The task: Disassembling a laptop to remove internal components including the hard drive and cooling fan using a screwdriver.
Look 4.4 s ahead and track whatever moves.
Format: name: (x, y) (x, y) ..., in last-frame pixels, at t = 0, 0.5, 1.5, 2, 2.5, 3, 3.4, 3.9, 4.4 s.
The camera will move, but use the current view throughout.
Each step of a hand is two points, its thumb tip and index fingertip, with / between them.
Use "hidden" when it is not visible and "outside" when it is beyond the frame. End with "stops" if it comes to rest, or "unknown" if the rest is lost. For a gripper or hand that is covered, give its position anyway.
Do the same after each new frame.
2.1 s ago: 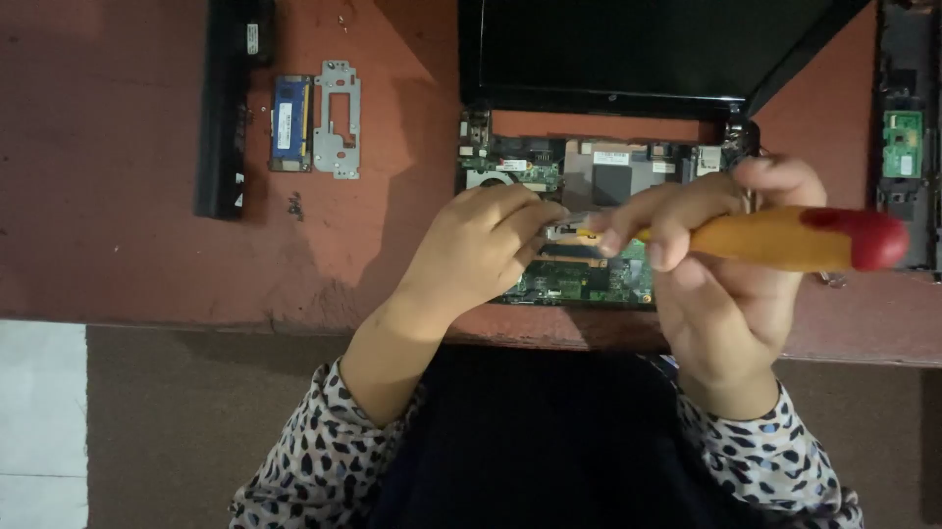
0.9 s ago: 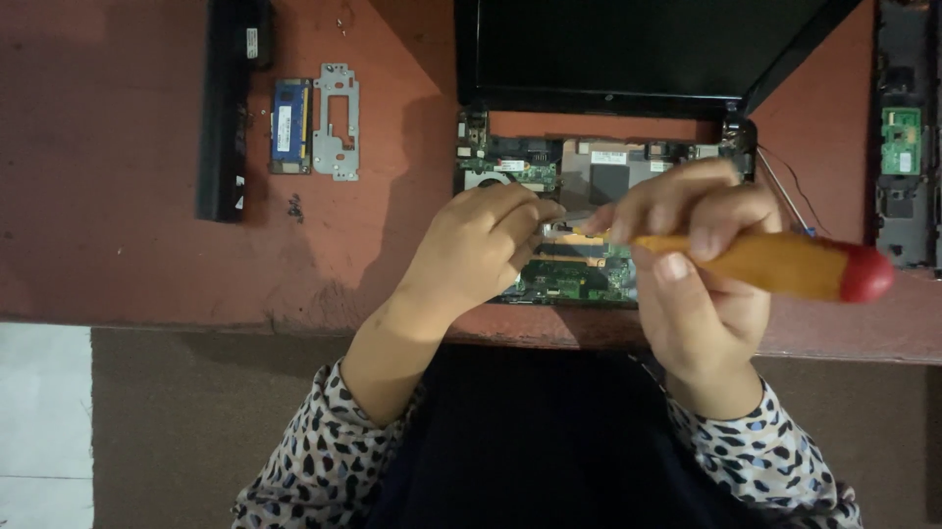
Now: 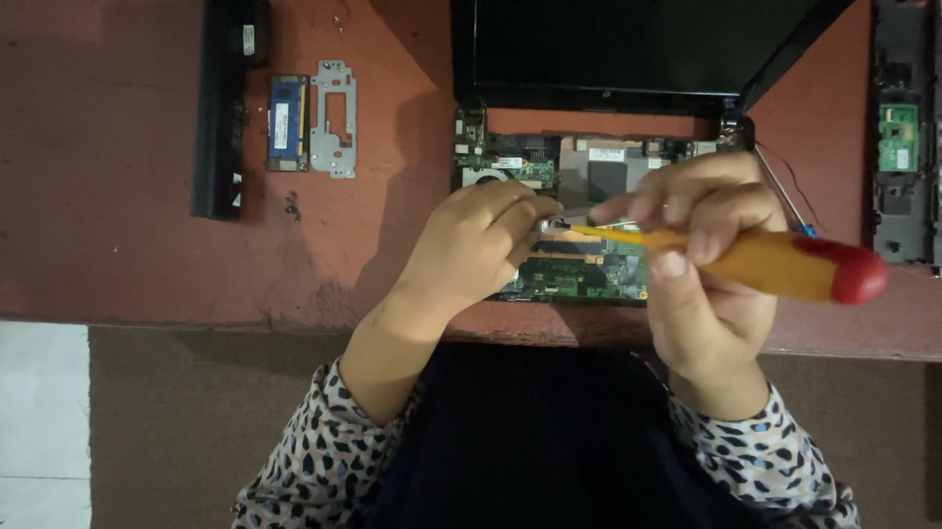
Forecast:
yellow screwdriver with red cap: (743, 257) (734, 221) (744, 200) (738, 247) (763, 186) (745, 185) (749, 189) (749, 181) (750, 181)
hard drive in silver caddy: (580, 219) (588, 217) (584, 217) (588, 217) (597, 223) (603, 223) (607, 221) (597, 218) (600, 225)
left hand: (535, 218)/(549, 209) (528, 219)/(547, 207) (529, 218)/(551, 205) (533, 220)/(554, 211) (542, 224)/(561, 208) (555, 231)/(560, 228) (539, 228)/(514, 259) (496, 229)/(530, 234) outside/(305, 8)
right hand: (659, 247)/(688, 246) (665, 235)/(735, 155) (671, 219)/(733, 144) (668, 239)/(718, 228) (721, 186)/(797, 126) (703, 171)/(762, 159) (706, 174)/(768, 167) (700, 168)/(774, 153) (700, 169)/(768, 156)

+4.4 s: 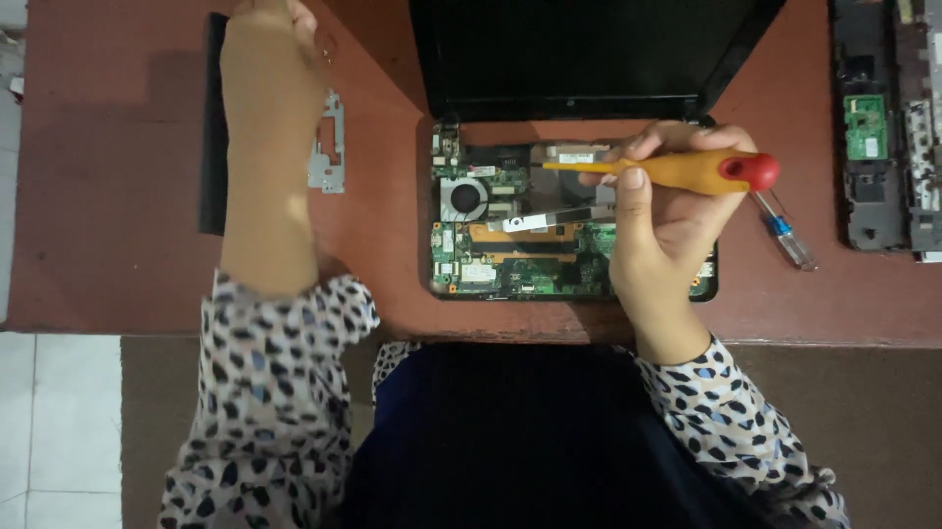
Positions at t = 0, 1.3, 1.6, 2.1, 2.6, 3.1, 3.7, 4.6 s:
yellow screwdriver with red cap: (677, 170) (694, 236) (797, 241) (807, 272) (802, 269) (787, 284) (773, 231) (789, 233)
hard drive in silver caddy: (548, 219) (566, 246) (577, 238) (586, 261) (582, 261) (581, 265) (579, 263) (580, 254)
left hand: (283, 30)/(292, 43) (529, 253)/(532, 235) (538, 252)/(523, 201) (546, 270)/(552, 245) (542, 269)/(550, 249) (539, 269)/(548, 254) (541, 270)/(548, 254) (539, 269)/(543, 249)
right hand: (632, 162)/(689, 147) (659, 221)/(716, 220) (762, 223)/(854, 218) (794, 282)/(855, 224) (787, 272)/(842, 202) (706, 316)/(761, 240) (716, 255)/(750, 168) (703, 238)/(725, 214)

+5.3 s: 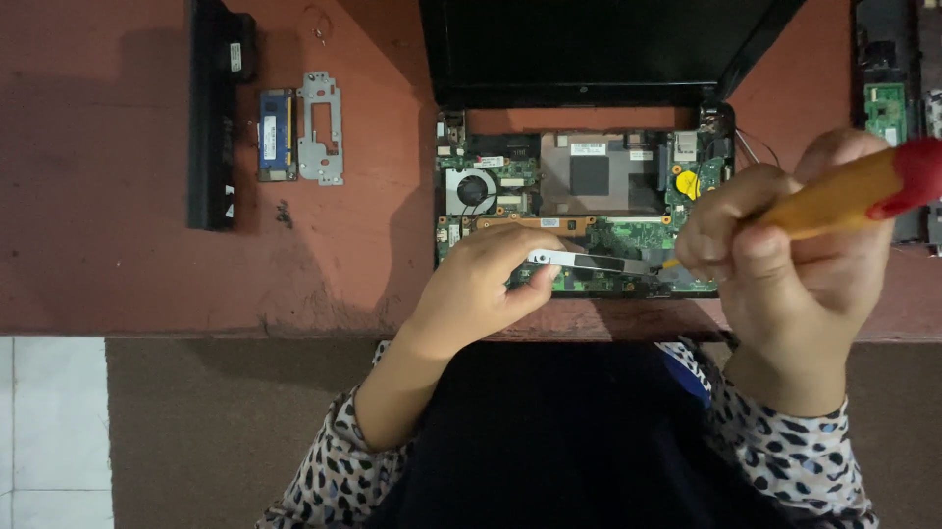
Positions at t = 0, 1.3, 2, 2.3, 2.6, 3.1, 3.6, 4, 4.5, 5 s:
yellow screwdriver with red cap: (824, 206) (820, 212) (811, 204) (828, 217) (819, 198) (832, 229) (820, 196) (831, 217) (813, 187) (813, 220)
right hand: (748, 220)/(794, 182) (734, 223)/(849, 138) (743, 220)/(784, 143) (748, 228)/(754, 206) (797, 217)/(826, 124) (771, 231)/(806, 200) (802, 215)/(819, 128) (761, 233)/(803, 195) (801, 219)/(833, 117) (756, 217)/(797, 186)

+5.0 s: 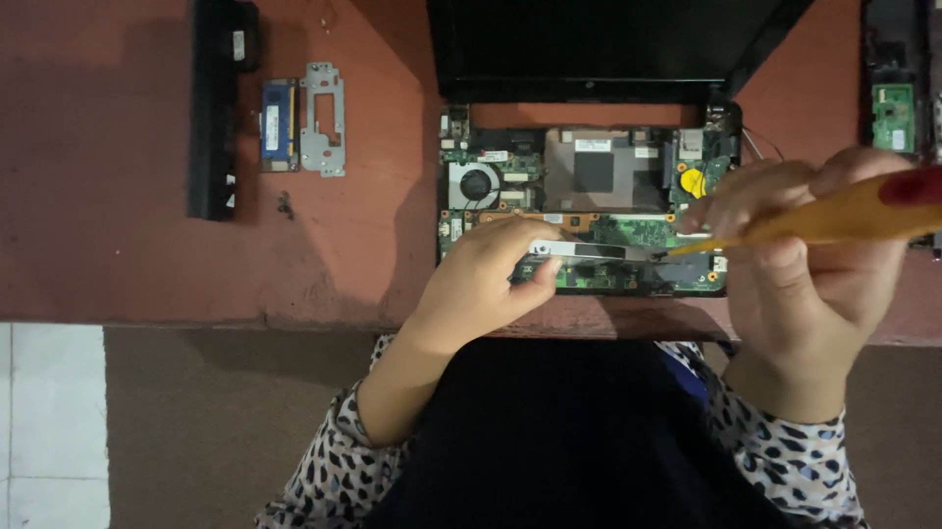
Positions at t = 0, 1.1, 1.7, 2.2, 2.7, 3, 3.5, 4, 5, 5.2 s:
yellow screwdriver with red cap: (824, 219) (843, 188) (835, 187) (834, 185) (902, 202) (916, 201) (904, 188) (786, 201) (680, 202) (718, 213)
hard drive in silver caddy: (595, 251) (590, 240) (583, 221) (581, 218) (581, 218) (581, 218) (581, 218) (581, 218) (580, 235) (586, 251)
left hand: (555, 260)/(556, 241) (549, 237)/(548, 205) (570, 229)/(563, 184) (540, 208)/(564, 194) (282, 17)/(301, 20) (291, 15)/(298, 21) (828, 487)/outside unknown
right hand: (766, 215)/(809, 184) (897, 187)/(919, 133) (858, 183)/(891, 131) (876, 164)/(893, 125) outside outside outside (744, 236)/(765, 181) (623, 222)/(653, 198) (645, 243)/(694, 215)

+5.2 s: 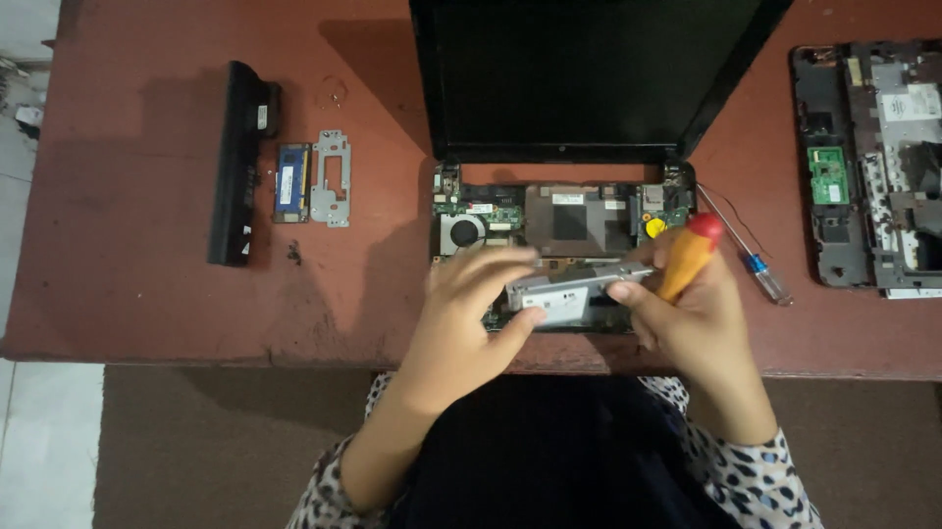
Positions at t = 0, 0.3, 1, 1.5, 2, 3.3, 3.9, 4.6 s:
yellow screwdriver with red cap: (686, 260) (725, 272) (726, 303) (672, 436) (859, 335) (847, 334) (858, 300) (782, 275)
hard drive in silver caddy: (571, 294) (558, 299) (581, 310) (566, 310) (235, 60) (344, 47) (344, 47) hidden
left hand: (543, 314)/(532, 285) (507, 314)/(511, 296) (534, 319)/(536, 283) (526, 324)/(529, 258) (233, 99)/(172, 53) (388, 109)/(394, 85) (465, 251)/(455, 261) (457, 246)/(448, 261)
right hand: (624, 286)/(665, 261) (657, 291)/(687, 272) (637, 328)/(696, 303) (622, 351)/(644, 378) (817, 270)/(885, 280) (846, 295)/(857, 300) (847, 292)/(798, 255) (754, 247)/(771, 239)

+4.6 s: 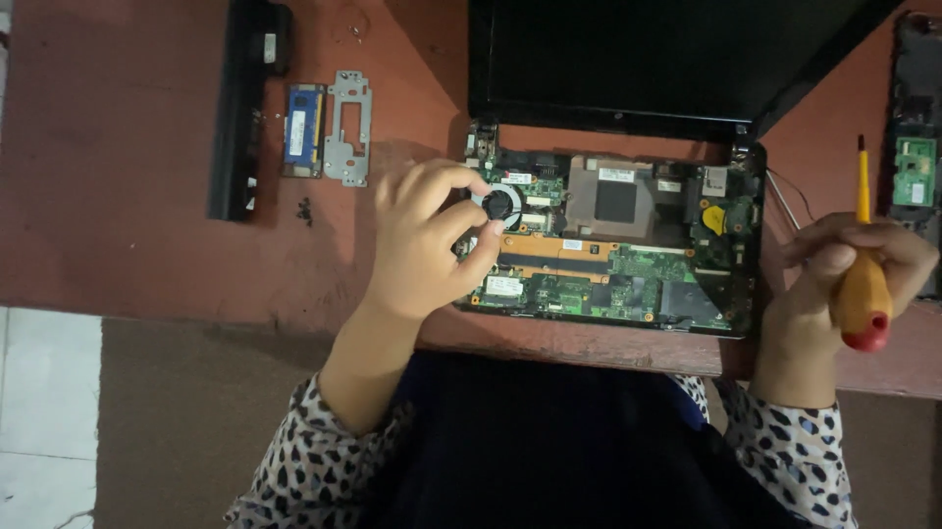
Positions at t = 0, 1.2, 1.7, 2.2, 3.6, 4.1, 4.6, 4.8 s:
yellow screwdriver with red cap: (864, 279) hidden hidden hidden hidden hidden hidden (838, 208)
left hand: (493, 215)/(480, 231) (496, 231)/(504, 226) (541, 321)/(554, 314) (497, 270)/(508, 261) (434, 267)/(460, 281) (428, 264)/(458, 273) (461, 276)/(459, 258) (461, 271)/(462, 270)

